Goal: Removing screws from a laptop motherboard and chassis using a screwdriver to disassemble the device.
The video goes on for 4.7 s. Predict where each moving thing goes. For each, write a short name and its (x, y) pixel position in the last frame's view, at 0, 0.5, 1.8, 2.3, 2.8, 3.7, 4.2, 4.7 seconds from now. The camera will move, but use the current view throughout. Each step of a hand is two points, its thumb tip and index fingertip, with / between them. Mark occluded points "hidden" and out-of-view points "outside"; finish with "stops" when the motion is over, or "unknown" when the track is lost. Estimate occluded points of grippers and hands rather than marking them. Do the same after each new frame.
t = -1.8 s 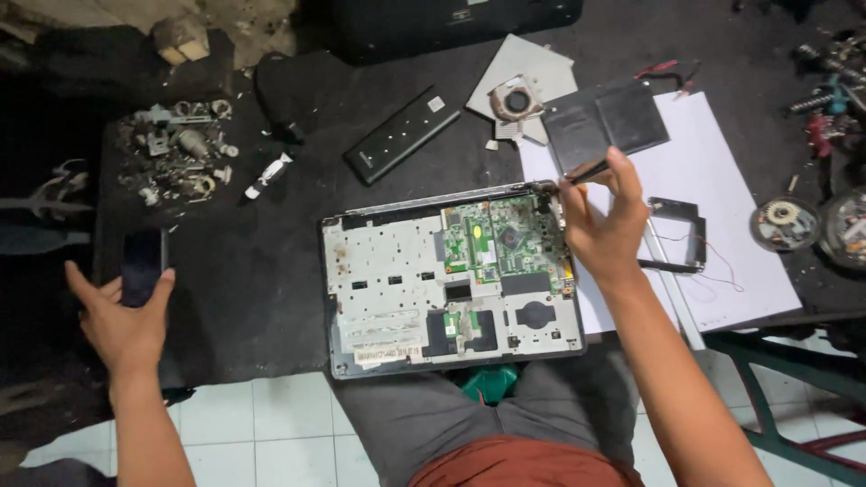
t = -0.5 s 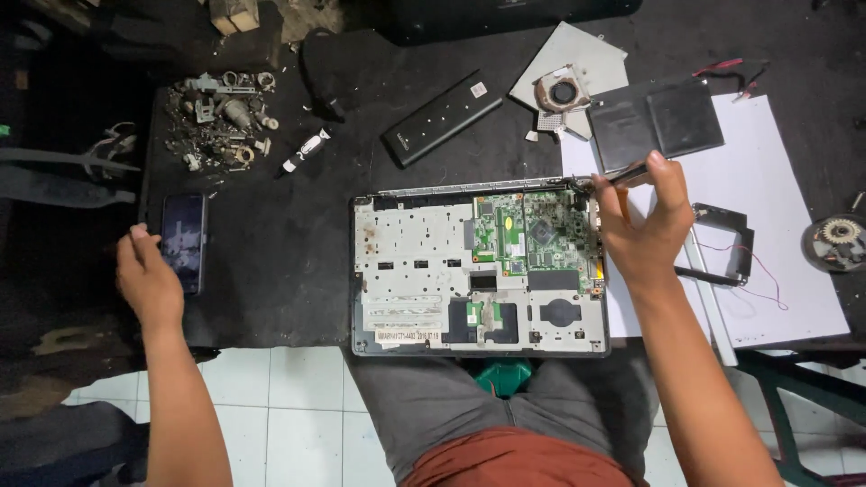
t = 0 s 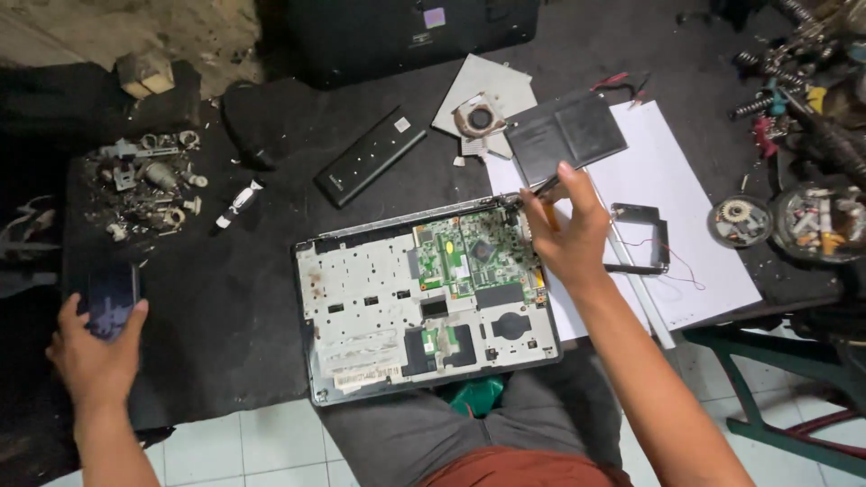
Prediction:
black smartphone: (112, 303) (109, 305) (108, 326) stops
thin black screwdriver: (544, 187) (539, 186) (544, 190) (574, 179) stops
left hand: (140, 308)/(74, 297) (137, 310)/(71, 310) (455, 287)/(436, 239) (452, 287)/(436, 239) (505, 251)/(502, 219) (402, 173)/(402, 174) (362, 151)/(361, 147) (379, 197)/(370, 170)
right hand: (527, 194)/(561, 167) (515, 197)/(558, 167) (525, 196)/(576, 158) (556, 186)/(622, 149) (550, 186)/(617, 145) (553, 185)/(628, 140) (551, 185)/(620, 137) (554, 187)/(623, 143)

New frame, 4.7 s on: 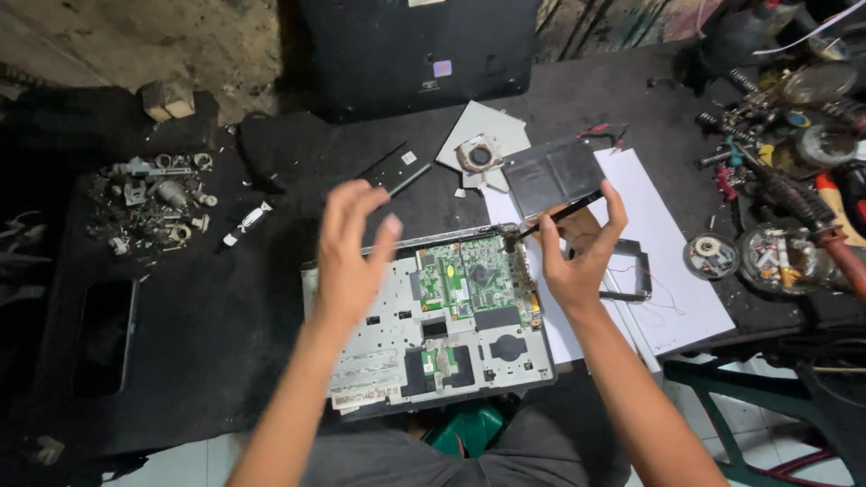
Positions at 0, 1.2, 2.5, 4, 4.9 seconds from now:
thin black screwdriver: (563, 212) (436, 216) (421, 233) (424, 232) (448, 192)
left hand: (391, 220)/(385, 195) (439, 324)/(428, 282) (439, 323)/(416, 267) (439, 324)/(415, 273) (413, 313)/(410, 283)
right hand: (548, 218)/(609, 180) (422, 233)/(438, 192) (420, 248)/(414, 213) (430, 247)/(422, 217) (442, 204)/(477, 147)

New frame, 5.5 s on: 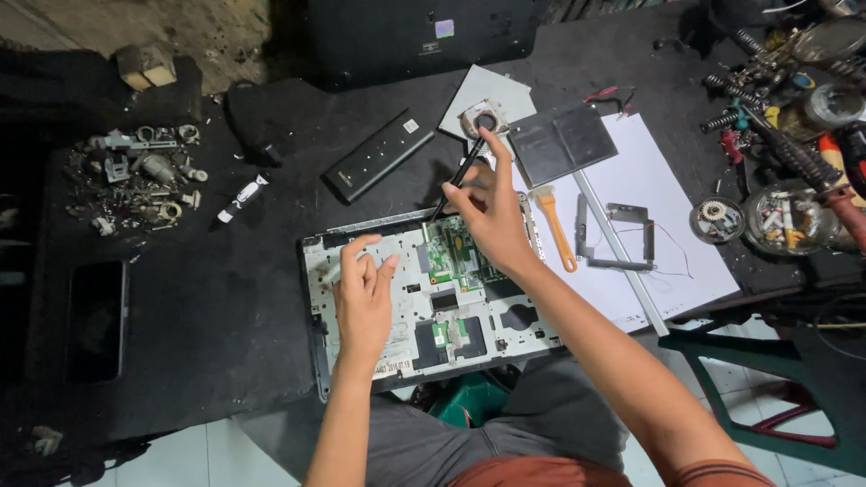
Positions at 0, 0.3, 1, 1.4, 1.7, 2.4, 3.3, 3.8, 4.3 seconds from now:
thin black screwdriver: (459, 174) (460, 174) (448, 190) (466, 174) (476, 170) (592, 204) (599, 210) (573, 257) (587, 228)
green laptop motherboard: (463, 254) (463, 254) (463, 254) (463, 254) (463, 254) (463, 254) (463, 254) (484, 242) (482, 246)
left hand: (390, 257)/(382, 247) (405, 260)/(366, 305) (397, 255)/(379, 290) (387, 253)/(382, 259) (416, 248)/(407, 230) (360, 163)/(354, 156) (411, 226)/(420, 216) (452, 281)/(425, 250) (433, 255)/(432, 234)
right hand: (450, 183)/(481, 129) (453, 181)/(486, 128) (437, 209)/(457, 159) (455, 189)/(494, 131) (466, 181)/(518, 121) (576, 215)/(645, 170) (594, 223)/(567, 206) (526, 307)/(553, 262) (552, 283)/(556, 245)

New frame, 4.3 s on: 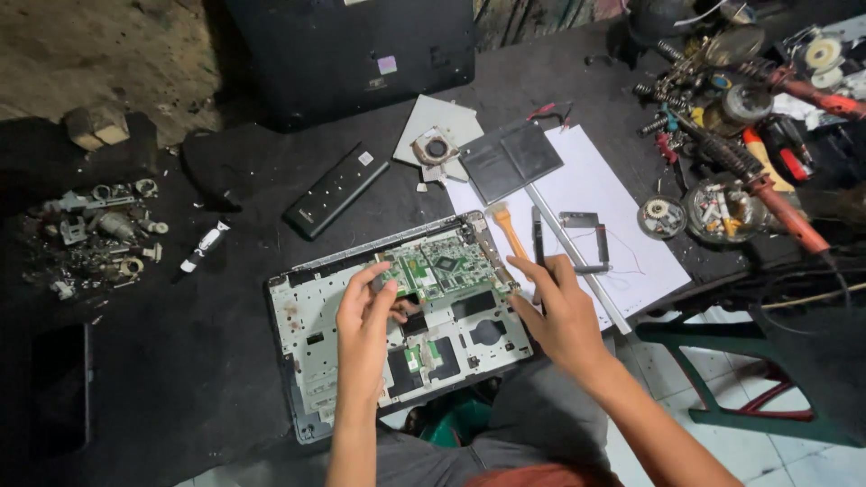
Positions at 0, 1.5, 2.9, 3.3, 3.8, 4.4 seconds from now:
thin black screwdriver: (539, 241) (573, 177) (511, 210) (516, 207) stops
green laptop motherboard: (441, 269) (476, 159) stops
left hand: (392, 284)/(392, 263) (479, 318)/(468, 275) (490, 327)/(484, 276) (488, 328)/(483, 276) (393, 329)/(380, 282) (394, 327)/(382, 281)
right hand: (514, 296)/(512, 260) (556, 187)/(556, 156) (506, 223)/(529, 193) (506, 220)/(535, 188) (512, 222)/(532, 191) (510, 217)/(541, 192)

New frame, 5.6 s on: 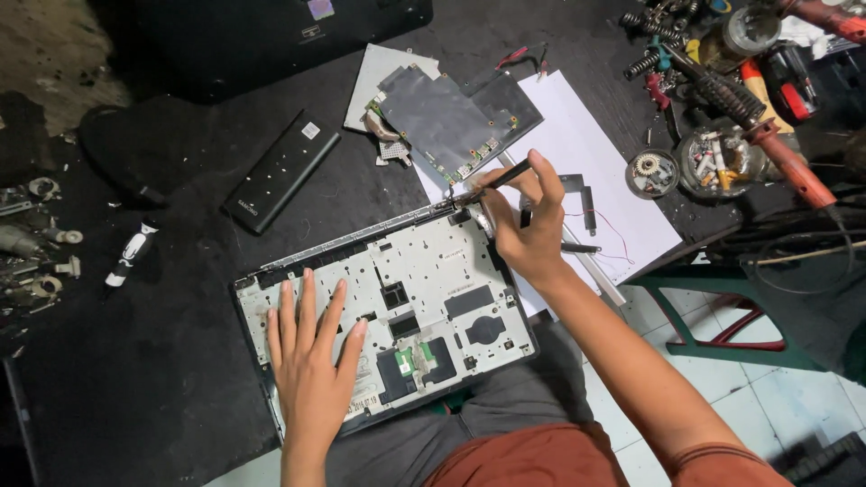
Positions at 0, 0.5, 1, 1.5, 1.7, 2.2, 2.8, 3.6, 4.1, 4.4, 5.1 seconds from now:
thin black screwdriver: (501, 180) (501, 181) (516, 167) (511, 169) (491, 184) (528, 166) (535, 160) (536, 160) (536, 159) (535, 160) (491, 200)
left hand: (362, 328)/(343, 280) (363, 329)/(343, 281) (353, 333)/(343, 286) (452, 257)/(454, 236) (460, 227)/(460, 206) (469, 210)/(465, 207) (469, 196)/(455, 194) (475, 197)/(459, 193) (289, 135)/(277, 134) (291, 142)/(289, 118) (364, 342)/(323, 289)
right hand: (489, 192)/(530, 155) (493, 192)/(532, 155) (493, 180)/(558, 135) (486, 187)/(548, 136) (470, 198)/(519, 154) (504, 179)/(577, 135) (510, 172)/(590, 127) (513, 169)/(595, 124) (514, 169)/(593, 123) (511, 172)/(589, 122) (473, 203)/(517, 173)

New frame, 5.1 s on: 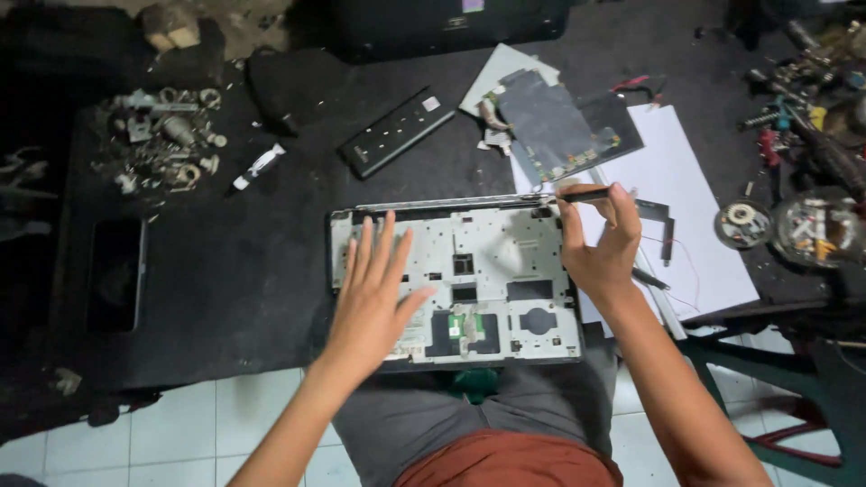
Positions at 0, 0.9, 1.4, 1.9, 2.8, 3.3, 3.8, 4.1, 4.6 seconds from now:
thin black screwdriver: (585, 196) (339, 185) (320, 201) (325, 207) (335, 196) (327, 194) (330, 193) (332, 196) (355, 153)
left hand: (431, 292)/(411, 235) (425, 296)/(389, 246) (421, 294)/(390, 248) (423, 295)/(391, 252) (423, 293)/(385, 244) (422, 293)/(388, 248) (421, 292)/(388, 246) (424, 296)/(389, 247) (421, 294)/(401, 252)
right hand: (564, 198)/(621, 174) (336, 209)/(336, 157) (324, 210)/(299, 180) (319, 218)/(298, 182) (326, 209)/(316, 170) (336, 206)/(318, 172) (329, 211)/(317, 163) (330, 215)/(323, 165) (347, 174)/(370, 113)

